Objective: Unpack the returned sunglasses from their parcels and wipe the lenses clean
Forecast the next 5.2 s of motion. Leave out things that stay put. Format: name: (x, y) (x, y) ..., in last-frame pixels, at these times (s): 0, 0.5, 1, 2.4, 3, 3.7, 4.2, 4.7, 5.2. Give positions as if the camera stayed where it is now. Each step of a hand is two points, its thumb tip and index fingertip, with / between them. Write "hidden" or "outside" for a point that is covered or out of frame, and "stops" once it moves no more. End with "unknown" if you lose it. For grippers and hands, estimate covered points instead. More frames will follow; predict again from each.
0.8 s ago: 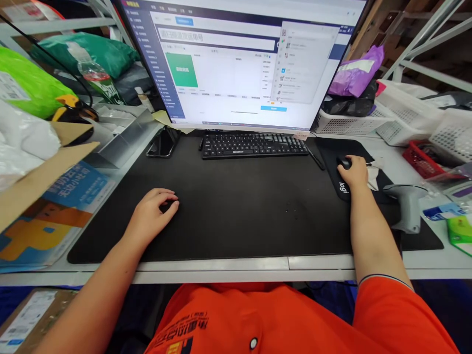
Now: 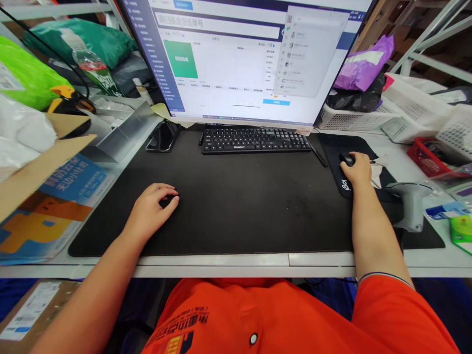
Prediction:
left hand: (177, 196)/(177, 196) (183, 196)/(182, 195) (221, 154)/(220, 143) (221, 155)/(221, 145) (226, 147)/(224, 143) (231, 146)/(230, 143) (229, 146)/(221, 136) (226, 143)/(221, 139) (224, 143)/(216, 130)
right hand: (342, 163)/(347, 155) (342, 163)/(349, 154) (341, 163)/(348, 154) (342, 163)/(344, 155) (330, 150)/(335, 140) (243, 142)/(243, 141) (243, 143)/(243, 134) (244, 142)/(242, 138) (245, 142)/(243, 129)

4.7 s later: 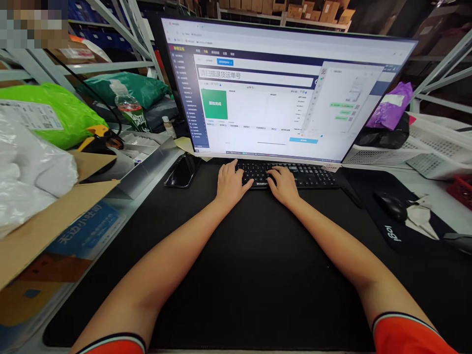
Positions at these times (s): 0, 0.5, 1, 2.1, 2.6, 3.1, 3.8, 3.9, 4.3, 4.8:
left hand: (250, 179)/(244, 174) (248, 179)/(240, 166) (250, 181)/(242, 172) (249, 180)/(238, 169) (254, 179)/(243, 168) (253, 181)/(240, 172) (253, 183)/(246, 172) (253, 184)/(246, 172) (250, 186)/(241, 171) (250, 190)/(241, 174)
right hand: (269, 178)/(266, 174) (270, 179)/(268, 165) (270, 177)/(267, 176) (276, 176)/(274, 172) (275, 177)/(273, 173) (279, 176)/(276, 171) (271, 178)/(270, 172) (271, 180)/(270, 171) (270, 180)/(268, 172) (264, 180)/(262, 173)

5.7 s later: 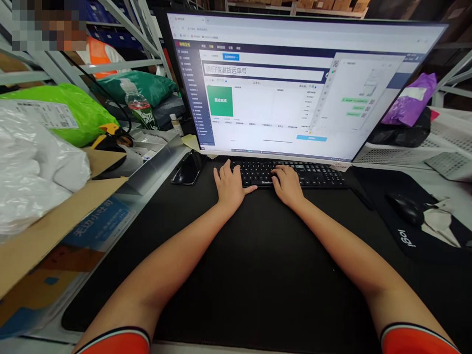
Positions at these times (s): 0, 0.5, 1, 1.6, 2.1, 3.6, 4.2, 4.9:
left hand: (254, 185)/(240, 169) (257, 186)/(246, 168) (256, 182)/(246, 168) (254, 184)/(241, 170) (257, 179)/(246, 166) (254, 178)/(252, 176) stops
right hand: (274, 177)/(271, 173) (274, 176)/(270, 172) (276, 177)/(275, 167) (287, 179)/(274, 171) (279, 177)/(271, 175) (311, 173)/(302, 168) (341, 189)/(346, 175) (337, 188)/(342, 175)

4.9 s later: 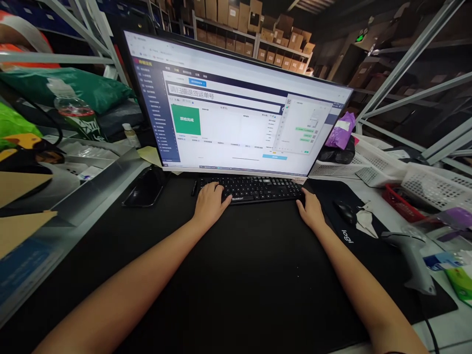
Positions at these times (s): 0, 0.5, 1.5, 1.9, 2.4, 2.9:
right hand: (298, 200)/(301, 188) (321, 196)/(324, 187) (337, 209)/(337, 200) stops

